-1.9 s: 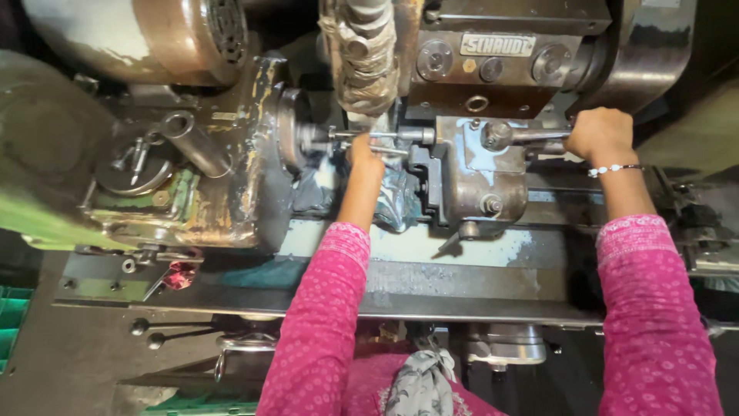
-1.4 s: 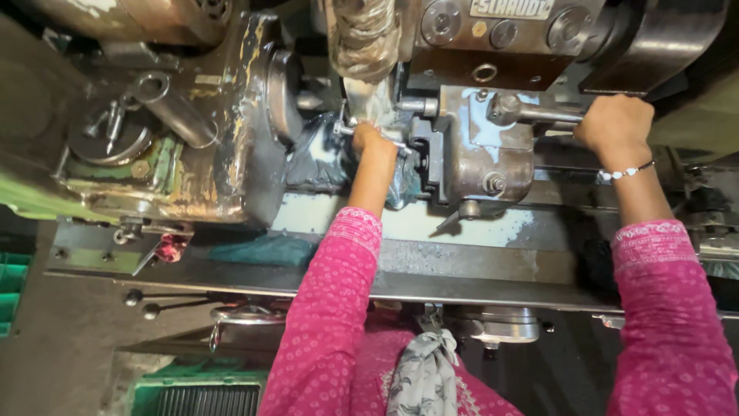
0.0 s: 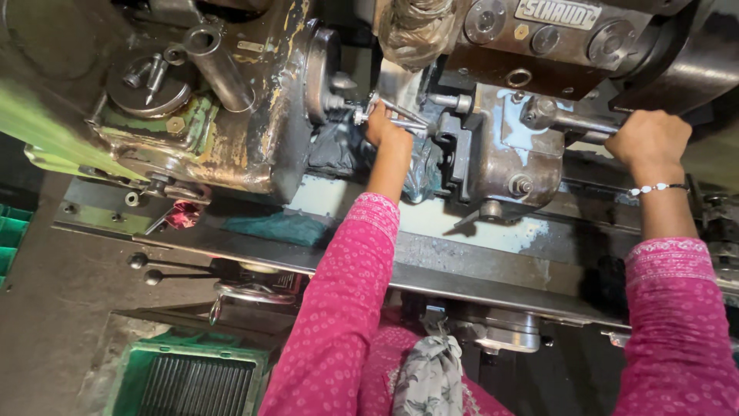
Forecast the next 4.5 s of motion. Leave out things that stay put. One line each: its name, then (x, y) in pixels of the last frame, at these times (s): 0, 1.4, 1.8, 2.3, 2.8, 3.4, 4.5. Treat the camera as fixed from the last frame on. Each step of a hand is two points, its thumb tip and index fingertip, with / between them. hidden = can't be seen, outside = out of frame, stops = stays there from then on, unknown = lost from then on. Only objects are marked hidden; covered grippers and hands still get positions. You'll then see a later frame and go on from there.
tailstock lever with black knob: (584, 122) (549, 115) (564, 139) stops
slender steel shaft: (400, 111) (355, 116) (347, 109) (217, 405) outside outside outside
slender steel shaft: (393, 121) (368, 118) (368, 118) (368, 118) (368, 118) hidden hidden
round metal driving collar: (373, 99) (318, 121) (295, 110) outside outside outside outside
round metal driving collar: (359, 116) (330, 124) (330, 124) (330, 124) (330, 124) hidden hidden
small metal tightening key: hidden hidden hidden hidden (319, 392) (324, 396) (358, 397)
left hand: (379, 102)/(378, 101) (327, 101)/(338, 97) (318, 79)/(316, 80) (244, 388)/(231, 370) (300, 408)/outside outside outside/(251, 402)
right hand: (617, 140)/(636, 137) (579, 127)/(610, 108) (469, 337)/(476, 341) (454, 332)/(458, 327) (332, 389)/(328, 397) (333, 393)/(327, 401) (350, 395)/(355, 389)

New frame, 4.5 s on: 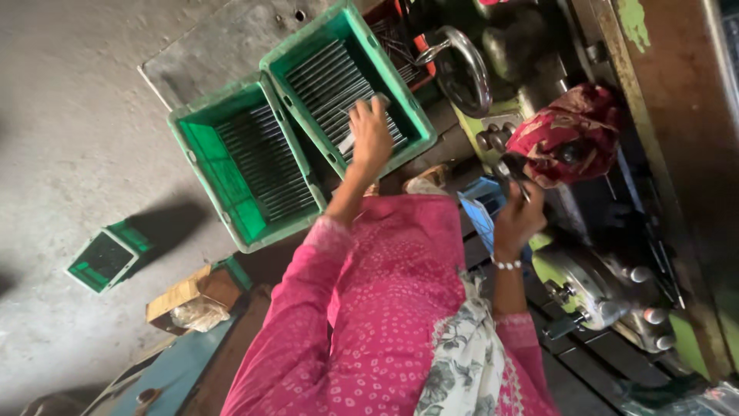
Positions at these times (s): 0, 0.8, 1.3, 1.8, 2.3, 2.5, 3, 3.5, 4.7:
slender steel shaft: hidden hidden hidden hidden (454, 189) (468, 189) (467, 208) (466, 226) (477, 194)
round metal driving collar: (503, 169) (498, 223) (475, 218) (479, 171) (471, 180) (477, 185) (479, 260) (509, 187) (484, 183)
small metal tightening key: (521, 188) (512, 232) (489, 227) (490, 179) (485, 199) (499, 208) (514, 210) (528, 213) (551, 255)
left hand: (379, 128)/(378, 98) (258, 137)/(254, 121) (262, 143)/(260, 128) (411, 146)/(417, 146) (458, 171)/(466, 183) (471, 177)/(479, 182) (471, 273)/(490, 248) (496, 173)/(484, 209) (497, 207)/(485, 209)
right hand: (517, 181)/(523, 181) (508, 229)/(513, 230) (486, 224)/(490, 223) (477, 167)/(479, 166) (483, 205)/(493, 201) (500, 209)/(509, 204) (480, 241)/(490, 267) (530, 229)/(544, 223) (545, 258)/(588, 260)

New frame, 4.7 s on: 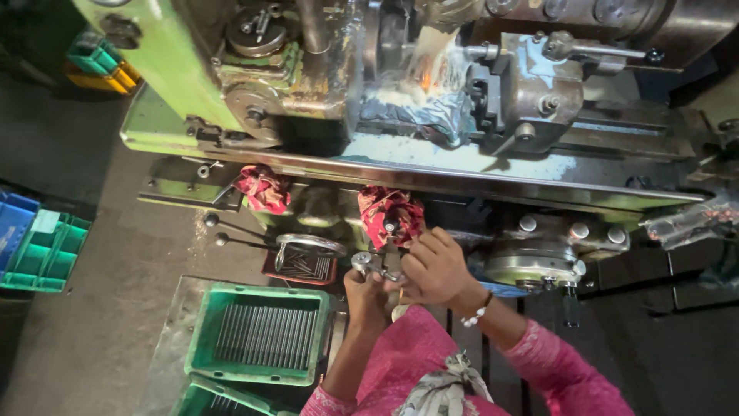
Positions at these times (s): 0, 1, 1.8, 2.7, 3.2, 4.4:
tailstock lever with black knob: (604, 51) (604, 51) (667, 6) (632, 20) (636, 17) (621, 22)
slender steel shaft: hidden (446, 36) (446, 36) outside outside outside
slender steel shaft: (365, 272) (408, 214) (464, 45) (440, 42) (444, 36) (441, 17)
round metal driving collar: (363, 262) (428, 167) (446, 10) (408, 26) (409, 27) (410, 12)
round metal driving collar: hidden (409, 34) (409, 34) outside outside outside
small metal tightening key: (393, 276) (465, 184) hidden hidden hidden hidden
left hand: (381, 268)/(381, 274) (446, 173)/(430, 198) (471, 11)/(468, 13) (431, 14)/(433, 17) (431, 13)/(430, 17) outside
right hand: (396, 279)/(409, 261) (455, 193)/(484, 193) (669, 28)/outside (666, 29)/(675, 28) (669, 24)/(682, 24) (648, 35)/(665, 29)

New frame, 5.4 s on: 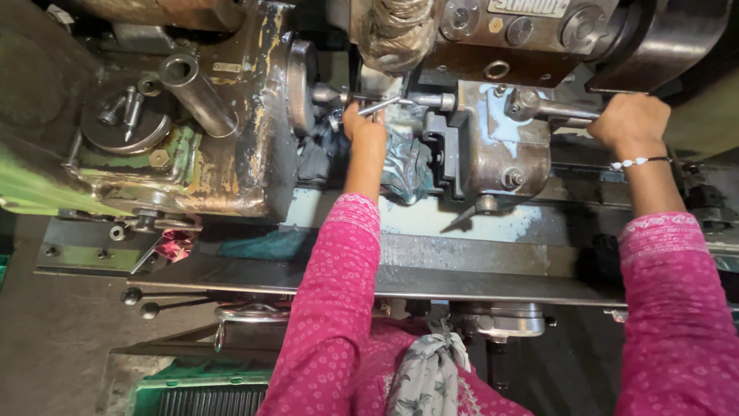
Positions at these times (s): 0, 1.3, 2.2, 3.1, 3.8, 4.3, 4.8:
tailstock lever with black knob: (568, 112) (574, 108) (558, 170) stops
slender steel shaft: (372, 109) (371, 105) (349, 141) (290, 402) outside (330, 413) (257, 389)
slender steel shaft: (379, 99) (381, 151) (381, 151) (381, 151) hidden hidden hidden
round metal driving collar: (345, 96) (352, 118) (352, 118) (352, 118) hidden hidden hidden
round metal driving collar: (337, 120) (336, 122) (306, 128) (291, 400) outside (346, 373) (397, 373)
small metal tightening key: hidden hidden hidden (323, 378) (357, 369) (380, 363) (433, 364)
left hand: (353, 96)/(361, 96) (350, 99)/(358, 99) (330, 100)/(327, 104) (312, 385)/(306, 385) (318, 401)/(313, 407) (336, 379)/(325, 369) (264, 381)/(265, 374)
right hand: (595, 126)/(617, 117) (608, 127)/(617, 132) (503, 337)/(504, 329) (333, 371)/(331, 387) (346, 386)/(351, 407) (376, 364)/(378, 356) (429, 361)/(434, 355)

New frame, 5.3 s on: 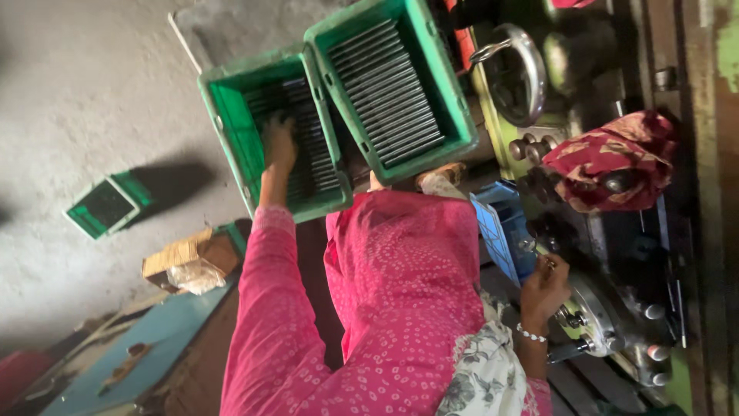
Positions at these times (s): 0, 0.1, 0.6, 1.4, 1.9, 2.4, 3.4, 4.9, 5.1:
slender steel shaft: hidden hidden hidden (484, 200) (513, 226) (482, 226) (434, 227) (706, 200) outside
round metal driving collar: (528, 245) (521, 239) (494, 232) (507, 197) (523, 221) (501, 274) (458, 215) outside outside
small metal tightening key: (544, 258) (536, 250) (514, 245) (519, 218) (539, 257) hidden hidden outside outside
left hand: (289, 130)/(293, 115) (290, 137)/(297, 120) (294, 118)/(294, 102) (499, 192)/(488, 210) (518, 230)/(538, 216) (503, 293)/(542, 277) (457, 198)/(425, 229) outside/(728, 217) outside
right hand: (540, 254)/(547, 255) (534, 251)/(540, 251) (511, 244)/(515, 242) (517, 224)/(531, 222) (530, 252)/(549, 256) (506, 263)/(491, 260) (486, 262)/(499, 253) outside outside

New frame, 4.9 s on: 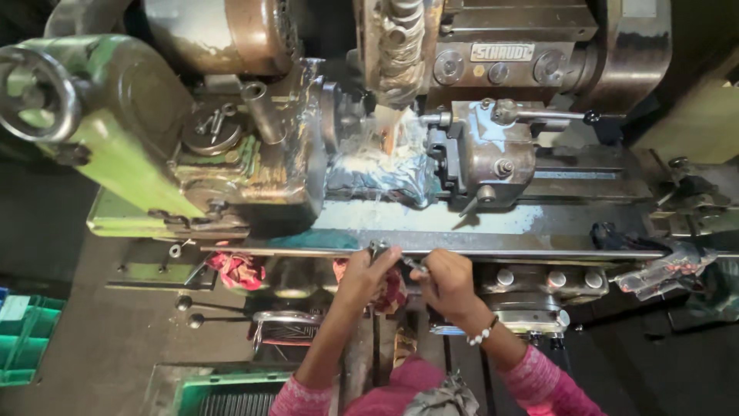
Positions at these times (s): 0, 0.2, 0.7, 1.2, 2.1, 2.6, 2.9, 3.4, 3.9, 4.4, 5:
tailstock lever with black knob: (545, 114) (545, 114) (545, 114) (558, 74) (559, 74) (560, 77) (559, 81) (561, 88) (557, 79) (556, 76) (559, 71)
slender steel shaft: hidden (395, 104) (395, 104) (395, 104) (414, 93) (417, 88) (418, 86) (408, 81) (397, 77) (400, 90) (399, 81)
slender steel shaft: (372, 277) (389, 239) (438, 153) (412, 111) (413, 92) (414, 89) (416, 87) (406, 81) (413, 59) stops
round metal driving collar: hidden hidden (372, 89) (372, 89) (393, 80) (396, 77) (398, 75) (388, 68) (359, 65) (357, 76) (356, 67)
round metal driving collar: (379, 251) (397, 212) (447, 135) (393, 85) (386, 84) (387, 83) (388, 80) (378, 75) (387, 54) stops
small metal tightening key: (413, 266) (425, 231) (478, 169) hidden hidden hidden hidden hidden hidden hidden hidden
left hand: (395, 251)/(395, 266) (412, 214)/(404, 237) (454, 149)/(443, 175) (409, 86)/(407, 86) (400, 82)/(403, 85) (400, 79)/(401, 79) (401, 77)/(401, 78) (394, 69)/(391, 68) (390, 60)/(391, 60) (384, 65)/(386, 61) (381, 57)/(382, 54)
right hand: (413, 265)/(430, 272) (424, 232)/(441, 237) (473, 159)/(483, 168) (563, 91)/(593, 64) (587, 83)/(597, 78) (586, 86)/(597, 81) (582, 94)/(594, 89) (585, 99)/(597, 94) (575, 103)/(591, 99) (583, 92)/(592, 93) (581, 94)/(591, 94)

